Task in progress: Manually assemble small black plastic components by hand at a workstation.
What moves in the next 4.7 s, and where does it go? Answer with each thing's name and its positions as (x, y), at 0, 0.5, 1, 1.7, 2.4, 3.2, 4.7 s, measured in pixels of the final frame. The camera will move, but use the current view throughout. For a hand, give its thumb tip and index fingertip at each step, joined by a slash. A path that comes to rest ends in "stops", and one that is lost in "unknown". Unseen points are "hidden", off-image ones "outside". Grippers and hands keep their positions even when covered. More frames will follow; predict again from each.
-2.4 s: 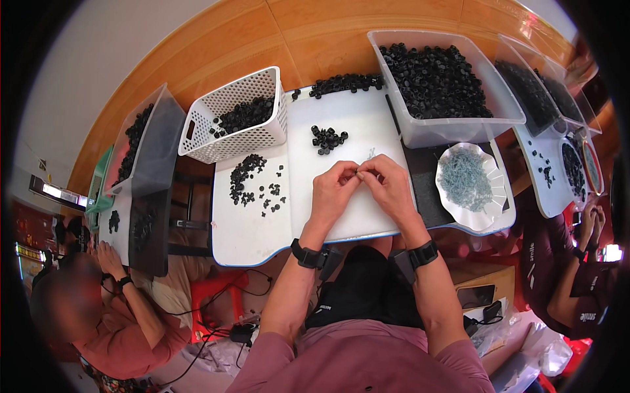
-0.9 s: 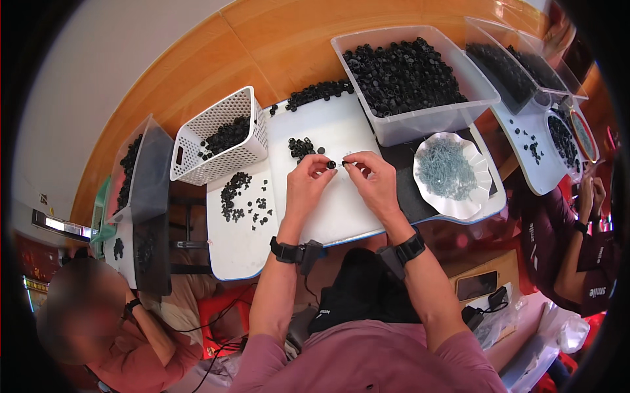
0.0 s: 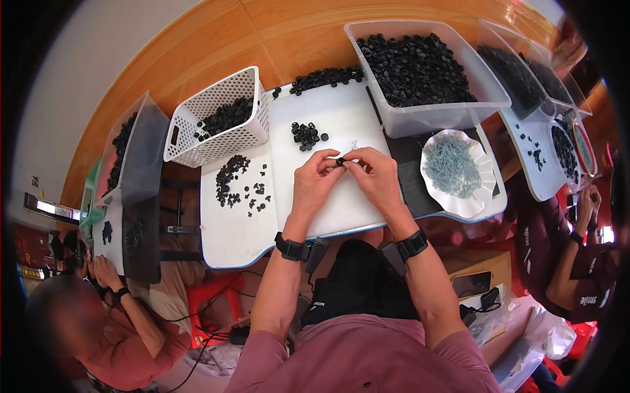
round black plastic cap: (340, 161) (341, 161) (342, 162) (341, 162) (341, 163) (344, 162) (329, 147)
left hand: (343, 169)/(336, 155) (344, 169)/(339, 158) (344, 168)/(340, 157) (345, 169)/(340, 157) (344, 169)/(340, 160) (340, 163)/(342, 158) (332, 153)/(330, 146)
right hand: (349, 164)/(348, 157) (351, 162)/(349, 156) (350, 163)/(349, 156) (350, 162)/(350, 157) (351, 165)/(350, 160) (351, 165)/(347, 155) (370, 145)/(369, 142)

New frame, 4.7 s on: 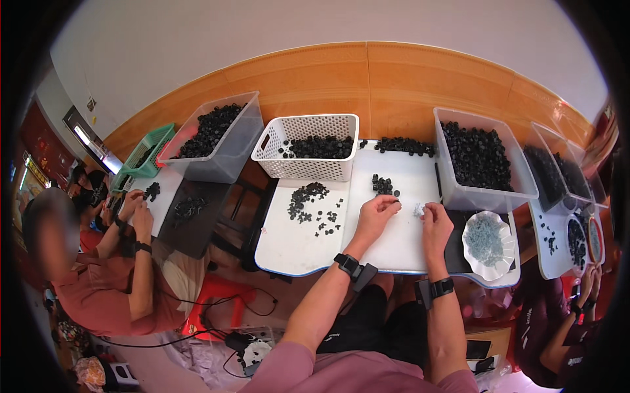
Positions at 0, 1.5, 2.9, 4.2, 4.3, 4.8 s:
round black plastic cap: (397, 200) (383, 201) hidden hidden hidden hidden
small black plastic insert: hidden hidden (401, 218) (414, 212) (414, 212) (420, 206)
left hand: (398, 206)/(396, 200) (384, 206)/(380, 197) (402, 223)/(401, 213) (397, 212)/(402, 200) (394, 207)/(399, 194) (398, 200)/(406, 194)
right hand: (427, 209)/(427, 206) (419, 214)/(420, 209) (407, 219)/(409, 216) (414, 215)/(411, 211) (415, 214)/(413, 210) (418, 212)/(420, 205)

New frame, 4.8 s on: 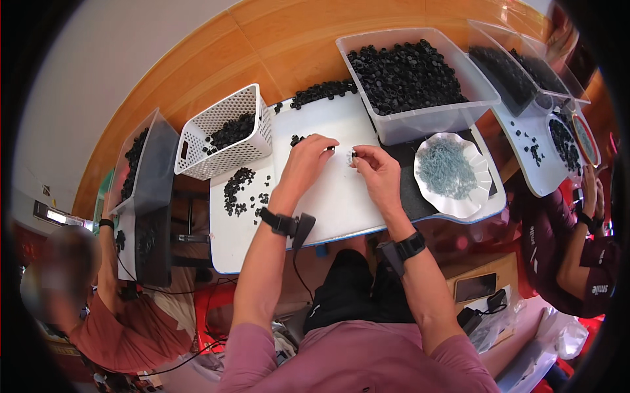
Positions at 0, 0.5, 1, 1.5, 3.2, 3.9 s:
round black plastic cap: (331, 148) (333, 167) (337, 168) stops
small black plastic insert: (354, 154) (344, 162) (340, 166) (340, 168) hidden hidden
left hand: (329, 156)/(336, 146) (334, 174)/(332, 161) (336, 175)/(337, 162) (339, 176)/(338, 162) (342, 175)/(339, 167) (337, 167)/(339, 163)
right hand: (354, 161)/(354, 153) (348, 168)/(347, 158) (348, 169)/(344, 160) (346, 171)/(345, 163) (347, 172)/(345, 169) (371, 157)/(368, 152)

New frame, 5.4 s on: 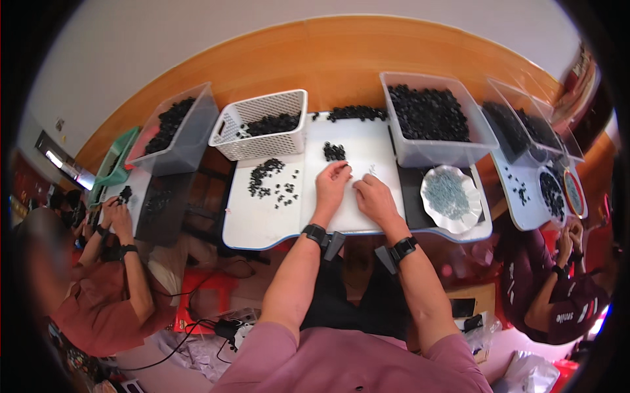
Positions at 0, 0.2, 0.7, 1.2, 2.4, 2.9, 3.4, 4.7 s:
round black plastic cap: (346, 169) (353, 169) (360, 172) hidden hidden hidden hidden hidden
small black plastic insert: (336, 169) (336, 169) (336, 169) (336, 169) (361, 184) (360, 184) (362, 185) (373, 175)
left hand: (350, 169)/(349, 164) (355, 170)/(353, 165) (362, 174)/(360, 170) (304, 130)/(299, 122) (361, 191)/(360, 181) (361, 190)/(361, 182) (364, 190)/(362, 183) (327, 163)/(325, 156)
right hand: (361, 190)/(358, 186) (363, 190)/(363, 186) (368, 188)/(368, 184) (376, 189)/(374, 186) (368, 183)/(368, 181) (365, 187)/(365, 182) (367, 186)/(369, 184) (375, 180)/(376, 173)

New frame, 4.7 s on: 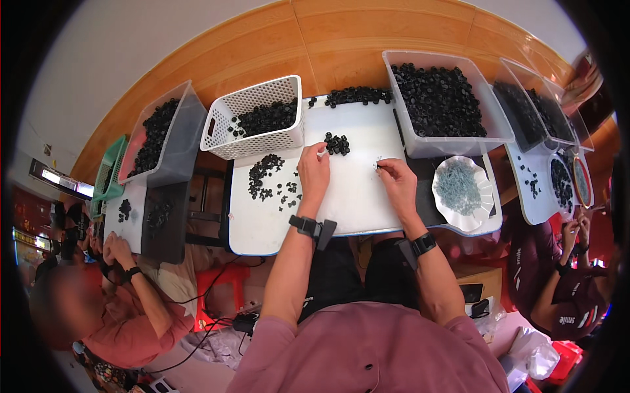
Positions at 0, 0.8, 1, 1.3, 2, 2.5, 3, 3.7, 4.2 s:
small black plastic insert: (378, 167) (375, 167) (375, 167) (373, 168) (367, 173) (364, 176) stops
round black plastic cap: hidden (331, 149) (331, 152) (334, 165) (354, 181) (355, 178) (356, 180) stops
left hand: (326, 154)/(324, 146) (330, 147)/(324, 146) (330, 152)/(323, 150) (335, 170)/(336, 161) (354, 186)/(349, 172) (356, 183)/(352, 173) (358, 184)/(353, 175) stops
right hand: (380, 171)/(380, 163) (378, 171)/(377, 165) (377, 172)/(378, 166) (376, 172)/(376, 166) (369, 177)/(369, 170) (368, 180)/(367, 173) stops

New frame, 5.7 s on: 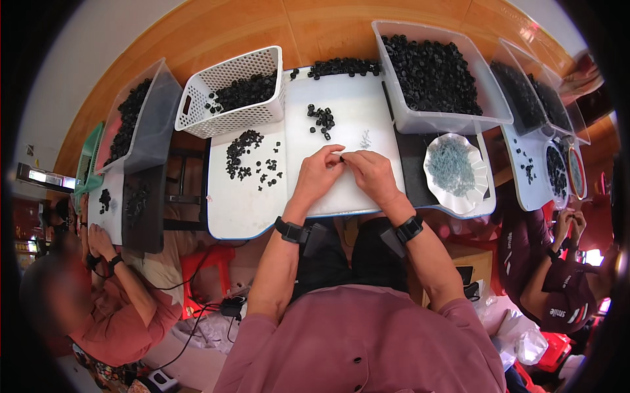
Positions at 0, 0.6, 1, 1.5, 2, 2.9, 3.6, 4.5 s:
round black plastic cap: (341, 158) (342, 154) (340, 153) (334, 150) (334, 151) (313, 155) hidden hidden
left hand: (345, 163)/(342, 151) (343, 159)/(342, 153) (342, 158)/(340, 152) (337, 155)/(335, 147) (338, 155)/(336, 148) (318, 159)/(312, 149) (267, 110)/(261, 96) (313, 132)/(309, 122)
right hand: (351, 163)/(347, 156) (380, 143)/(381, 135) (375, 148)/(373, 141) (370, 149)/(371, 144) (366, 148)/(367, 144) (353, 161)/(350, 156) (355, 159)/(350, 153) (350, 161)/(351, 158)

